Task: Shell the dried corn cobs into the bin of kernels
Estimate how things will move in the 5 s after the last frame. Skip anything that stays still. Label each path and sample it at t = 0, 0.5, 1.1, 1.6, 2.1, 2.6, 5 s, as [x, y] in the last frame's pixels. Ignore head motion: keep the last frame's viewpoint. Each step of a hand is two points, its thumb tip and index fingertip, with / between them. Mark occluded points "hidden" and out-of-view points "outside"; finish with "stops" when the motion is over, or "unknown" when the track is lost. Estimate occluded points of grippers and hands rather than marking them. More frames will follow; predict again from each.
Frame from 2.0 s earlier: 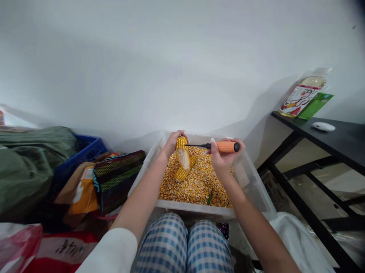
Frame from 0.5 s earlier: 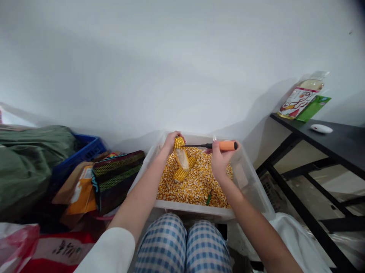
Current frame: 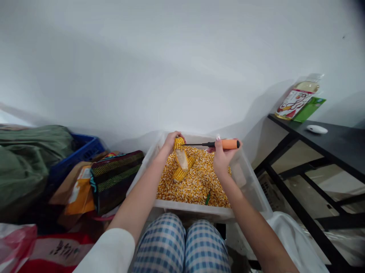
partly shelled corn cob: [180, 153] [180, 154] [180, 153] [181, 153] [181, 153] [186, 156] [191, 159]
orange-handled screwdriver: [213, 144] [212, 145] [206, 147] [210, 149] [209, 152] [217, 132] [211, 175]
left hand: [180, 133]/[183, 138] [180, 133]/[182, 138] [179, 133]/[181, 138] [181, 134]/[183, 139] [180, 135]/[183, 139] [192, 138]/[194, 145] unknown
right hand: [220, 138]/[231, 143] [217, 140]/[229, 143] [208, 145]/[224, 147] [208, 146]/[224, 148] [206, 149]/[221, 151] [220, 124]/[229, 123] [190, 146]/[186, 144]

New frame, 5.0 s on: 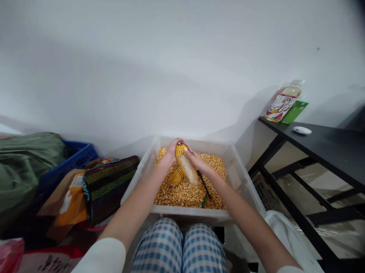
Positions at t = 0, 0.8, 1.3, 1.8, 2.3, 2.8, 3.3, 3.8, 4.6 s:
partly shelled corn cob: [186, 163] [189, 167] [190, 167] [188, 163] [180, 157] [178, 156] stops
orange-handled screwdriver: [201, 177] [201, 177] [201, 177] [201, 177] [203, 174] [216, 146] [206, 151] [192, 161] [193, 161]
right hand: [185, 150]/[182, 149] [183, 154]/[182, 148] [185, 152]/[185, 147] [195, 145]/[188, 148] [195, 165]/[198, 163] [225, 140]/[233, 141] [208, 154]/[219, 150] [192, 168]/[204, 165] [191, 167]/[203, 164]

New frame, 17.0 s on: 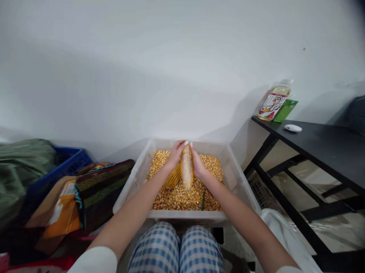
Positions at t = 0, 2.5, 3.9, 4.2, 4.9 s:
partly shelled corn cob: [187, 166] [187, 168] [190, 169] [190, 169] [194, 161]
right hand: [190, 146]/[184, 147] [188, 156]/[188, 150] [185, 149]/[184, 150] [190, 147]/[184, 150] [202, 142]/[192, 146]

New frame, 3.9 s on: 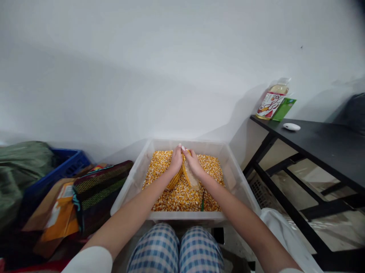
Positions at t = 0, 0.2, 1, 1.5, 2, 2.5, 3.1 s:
partly shelled corn cob: [189, 170] [189, 169] [193, 162] [196, 155] [194, 157] stops
left hand: [181, 145]/[184, 150] [180, 144]/[185, 149] [189, 147]/[193, 147] [201, 167]/[198, 162] [201, 165]/[199, 163] [201, 166]/[199, 167] [202, 165]/[200, 166]
right hand: [184, 149]/[182, 151] [188, 147]/[183, 150] [200, 142]/[191, 146] [205, 141]/[199, 144] [204, 141]/[199, 144] [206, 144]/[201, 146] [202, 143]/[199, 143]

